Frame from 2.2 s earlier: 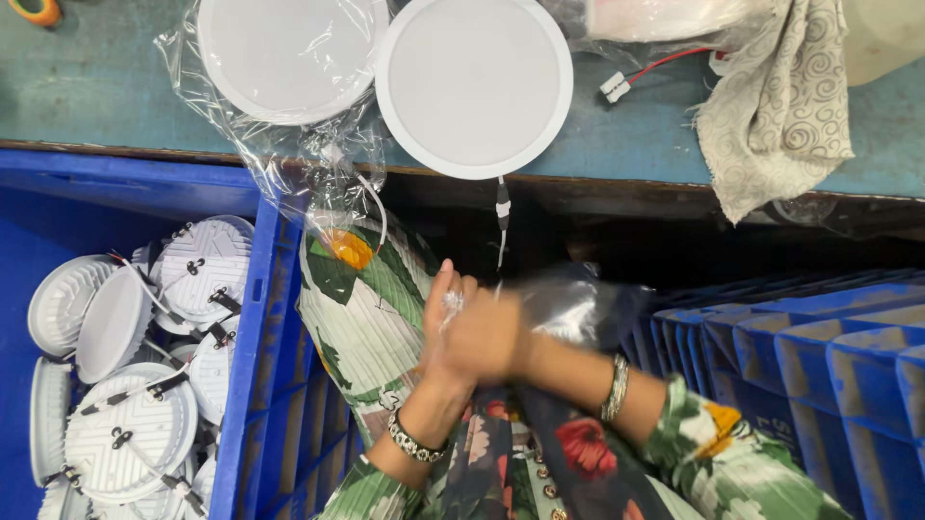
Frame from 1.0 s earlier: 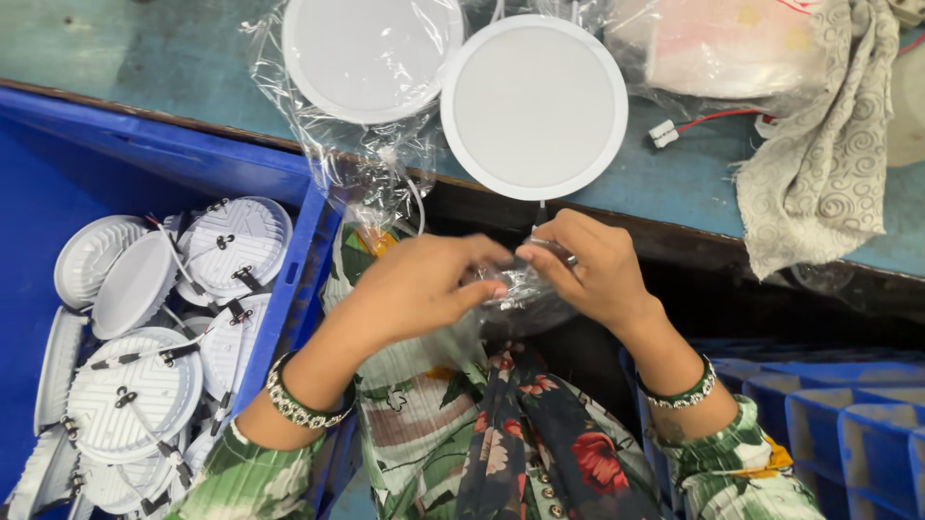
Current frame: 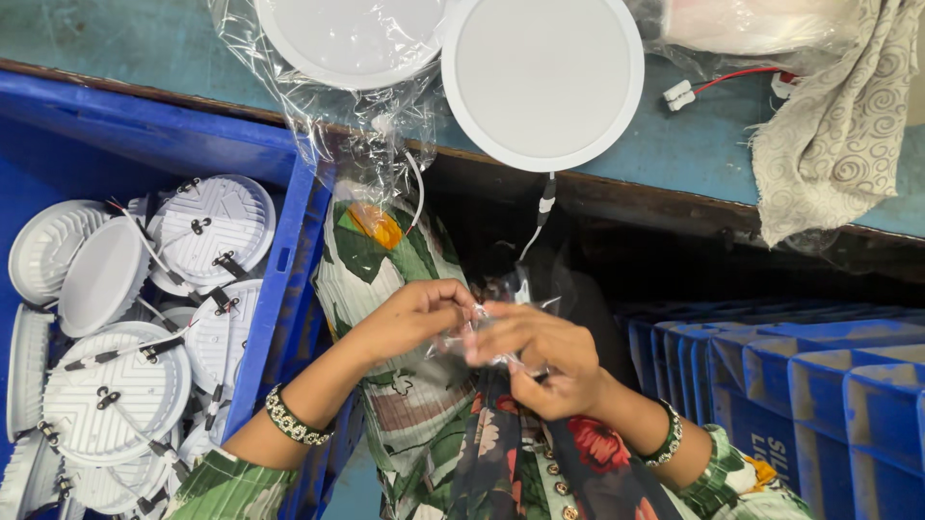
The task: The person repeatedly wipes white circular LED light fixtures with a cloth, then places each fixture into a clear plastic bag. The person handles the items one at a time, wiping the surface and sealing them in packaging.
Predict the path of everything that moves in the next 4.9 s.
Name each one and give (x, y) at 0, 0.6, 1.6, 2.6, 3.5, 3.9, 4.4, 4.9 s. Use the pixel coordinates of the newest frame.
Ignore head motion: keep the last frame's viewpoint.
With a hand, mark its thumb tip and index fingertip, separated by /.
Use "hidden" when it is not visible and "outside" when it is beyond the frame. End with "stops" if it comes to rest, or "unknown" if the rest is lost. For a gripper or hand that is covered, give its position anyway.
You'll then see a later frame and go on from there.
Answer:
large round white LED light: (542, 74) (542, 74) (542, 74) (542, 74) (542, 74) (542, 74) (542, 74) (521, 67)
clear plastic bag: (460, 341) (118, 236) (396, 256) (329, 269) (380, 270) (366, 303) (333, 266) (336, 267)
clear plastic bag: (520, 311) (665, 312) (563, 309) (572, 301) (547, 281) (541, 283) (528, 300) (542, 287)
left hand: (464, 313)/(476, 317) (88, 252)/(87, 221) (433, 275)/(416, 282) (405, 251)/(400, 249) (438, 301)/(432, 290) (473, 355)/(472, 339) (323, 221)/(337, 228) (348, 223)/(353, 222)
right hand: (510, 358)/(536, 372) (519, 352)/(512, 319) (449, 291)/(450, 303) (443, 337)/(427, 333) (382, 312)/(355, 270) (393, 308)/(358, 267) (552, 221)/(558, 191) (571, 131)/(526, 166)

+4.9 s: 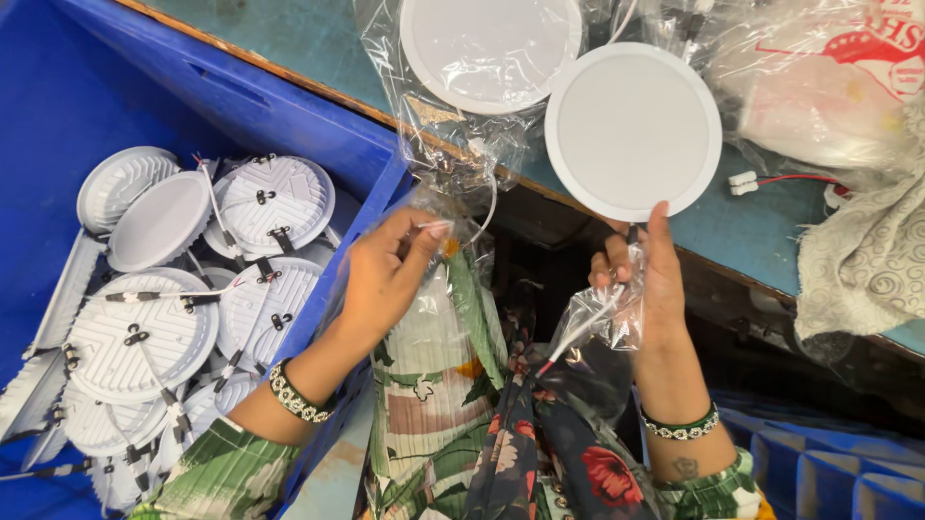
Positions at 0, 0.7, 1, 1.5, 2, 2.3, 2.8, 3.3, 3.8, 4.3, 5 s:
large round white LED light: (633, 131) (647, 171) (582, 248) (510, 275) (456, 346) (495, 282) (440, 296) (477, 259) (512, 233) (560, 276) (649, 486)
clear plastic bag: (412, 267) (406, 264) (415, 268) (435, 260) (425, 251) (433, 270) (415, 241) (486, 245) (524, 261) (560, 298) (675, 476)
clear plastic bag: (596, 339) (610, 361) (592, 408) (609, 414) (609, 429) (602, 419) (611, 427) (597, 419) (612, 416) (601, 408) (631, 364)
left hand: (437, 230)/(437, 230) (438, 218)/(438, 223) (441, 212)/(444, 215) (486, 254)/(496, 232) (437, 208)/(419, 186) (457, 249)/(459, 210) (541, 264)/(545, 258) (612, 363)/(612, 348) (653, 467)/(657, 450) (445, 307)/(460, 314) (573, 369)/(572, 372)
right hand: (666, 201)/(609, 221) (676, 236)/(650, 244) (606, 316)/(596, 314) (544, 342)/(529, 338) (515, 391)/(499, 374) (524, 357)/(511, 345) (489, 377)/(482, 346) (522, 357)/(524, 339) (530, 342)/(540, 311) (565, 355)/(546, 320) (545, 392)/(540, 345)

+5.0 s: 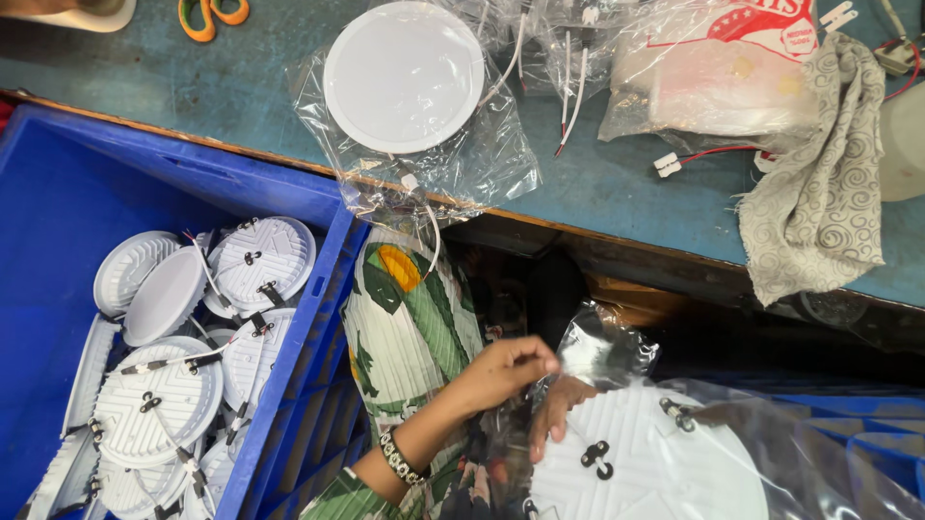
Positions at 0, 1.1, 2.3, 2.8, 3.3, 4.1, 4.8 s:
large round white LED light: (647, 469) (626, 253) (362, 65) (400, 44) (437, 54) stops
clear plastic bag: (672, 455) (618, 278) (358, 81) (391, 62) (422, 79) stops
clear plastic bag: (604, 350) (512, 283) (524, 370) (517, 381) (553, 316) (533, 347) (488, 302)
left hand: (552, 365)/(556, 368) (574, 348)/(558, 295) (335, 148)/(347, 81) (436, 155)/(414, 60) (531, 334)/(525, 276) (518, 317)/(526, 318) (511, 321)/(505, 315)
right hand: (523, 392)/(517, 348) (582, 328)/(580, 321) (526, 318)/(509, 321) (527, 323)/(511, 329) (576, 257)/(557, 259) (512, 368)/(515, 317) (503, 354)/(522, 294)

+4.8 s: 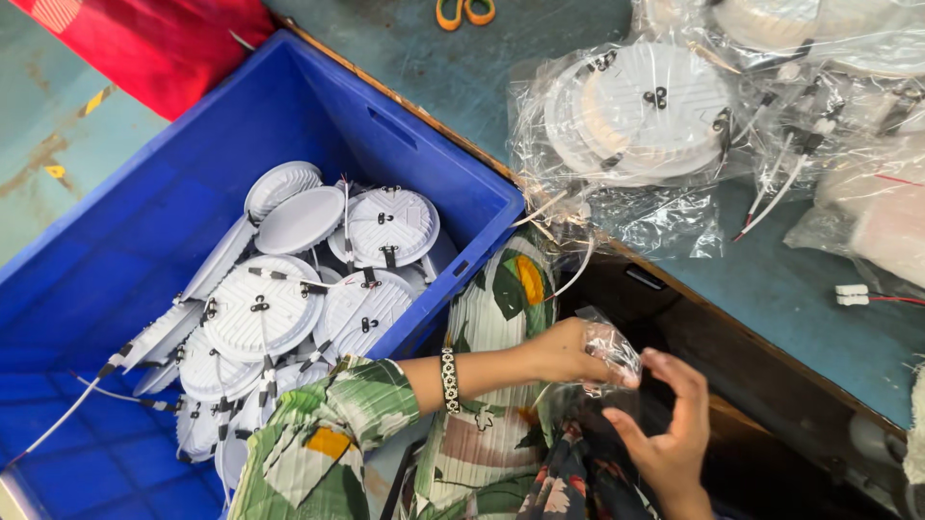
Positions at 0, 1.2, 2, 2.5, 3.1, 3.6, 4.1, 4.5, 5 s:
clear plastic bag: (610, 354) (607, 381) (614, 464) outside outside outside outside outside outside
small round white LED light: (218, 259) (218, 259) (218, 259) (249, 222) (620, 307) (806, 285) (792, 285) (808, 288) (782, 271)
grey patterned cloth: (916, 433) (916, 433) (916, 433) (916, 433) (916, 433) outside (795, 301) (808, 327) (817, 316)
left hand: (629, 382)/(618, 374) (604, 352)/(580, 323) (274, 247)/(243, 232) (241, 241)/(223, 250) (521, 333)/(554, 324) (716, 324)/(767, 335) (696, 317)/(733, 304) (696, 311)/(723, 289) (709, 320)/(725, 219)
right hand: (606, 408)/(652, 364) (732, 425)/(728, 431) (642, 439)/(641, 432) (896, 503)/(907, 486) outside outside (800, 359)/(832, 302) (754, 268)/(781, 224) (787, 257)/(813, 251)

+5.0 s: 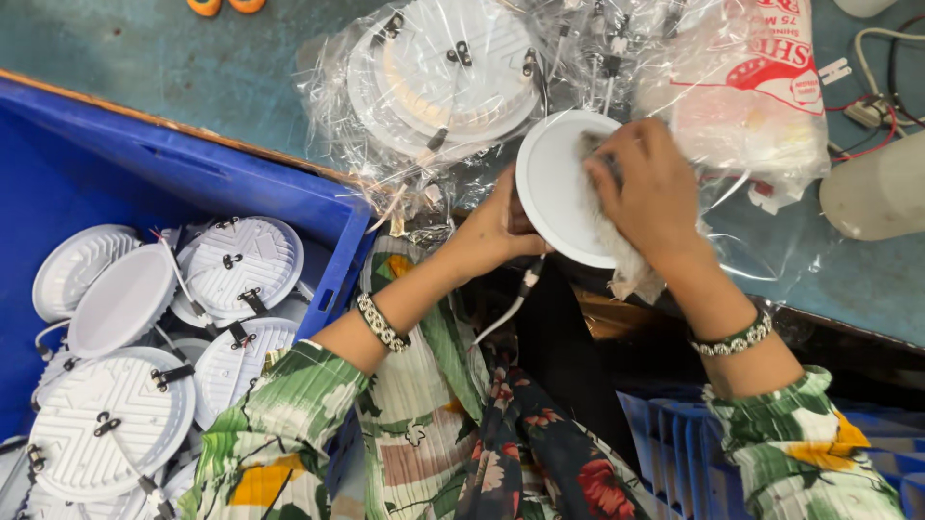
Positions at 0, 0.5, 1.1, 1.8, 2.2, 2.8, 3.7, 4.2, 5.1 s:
clear plastic bag: (744, 246) (735, 239) (746, 226) (728, 236) (728, 256) (720, 257) (696, 240) (717, 246) (754, 260)
small round white LED light: (585, 188) (591, 206) (600, 187) (596, 186) (588, 182) (585, 184) (582, 193) (581, 198) (571, 207)
grey patterned cloth: (622, 217) (614, 231) (640, 177) (601, 226) (568, 255) (551, 255) (541, 252) (546, 260) (544, 245)
left hand: (549, 251)/(531, 154) (553, 267)/(548, 173) (557, 246)/(543, 152) (519, 178)/(542, 157) (516, 177)/(536, 157) (516, 174)/(537, 159) (518, 174)/(541, 157) (517, 173)/(542, 163) (529, 193)/(530, 162)
right hand: (586, 172)/(602, 160) (528, 177)/(543, 168) (589, 119)/(597, 109) (557, 178)/(542, 167) (566, 244)/(550, 237) (580, 250)/(553, 237) (565, 204)/(537, 193) (558, 190)/(530, 185) (616, 151)/(602, 142)

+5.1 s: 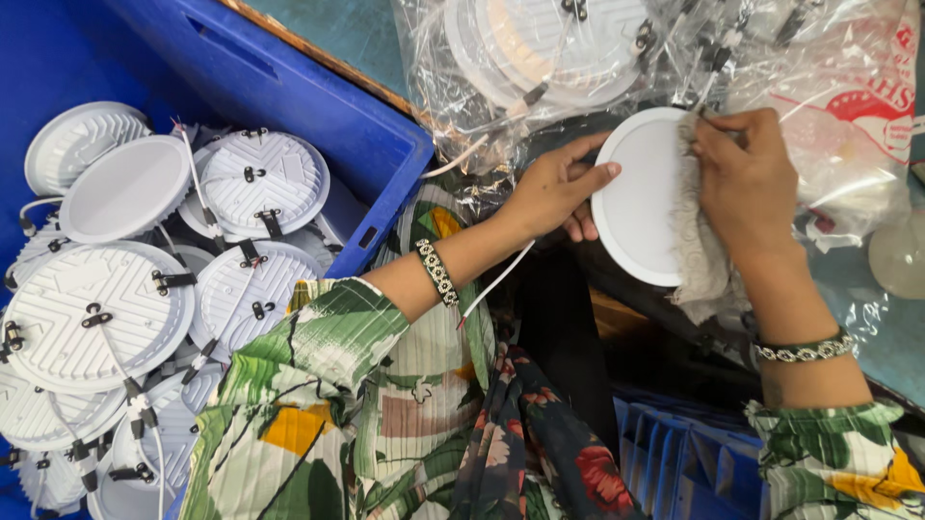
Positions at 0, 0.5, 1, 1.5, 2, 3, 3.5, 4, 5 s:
clear plastic bag: (824, 296) (762, 362) (741, 334) (818, 345) (828, 284) (755, 398) (804, 374) (779, 372) (769, 287)
grey patterned cloth: (701, 231) (652, 319) (644, 317) (696, 289) (721, 272) (705, 331) (704, 312) (700, 316) (641, 276)
left hand: (612, 170)/(612, 138) (612, 163)/(610, 139) (610, 165)/(609, 147) (620, 170)/(628, 144) (616, 168)/(622, 137) (612, 169)/(618, 149) (615, 168)/(620, 145) (614, 166)/(618, 147) (592, 126)/(617, 137)
right hand: (707, 150)/(697, 136) (694, 282)/(688, 268) (665, 290)/(656, 275) (747, 196)/(750, 180) (724, 140)/(716, 130) (754, 285)/(774, 267) (750, 240)/(758, 233) (731, 285)/(728, 276) (621, 229)/(607, 214)

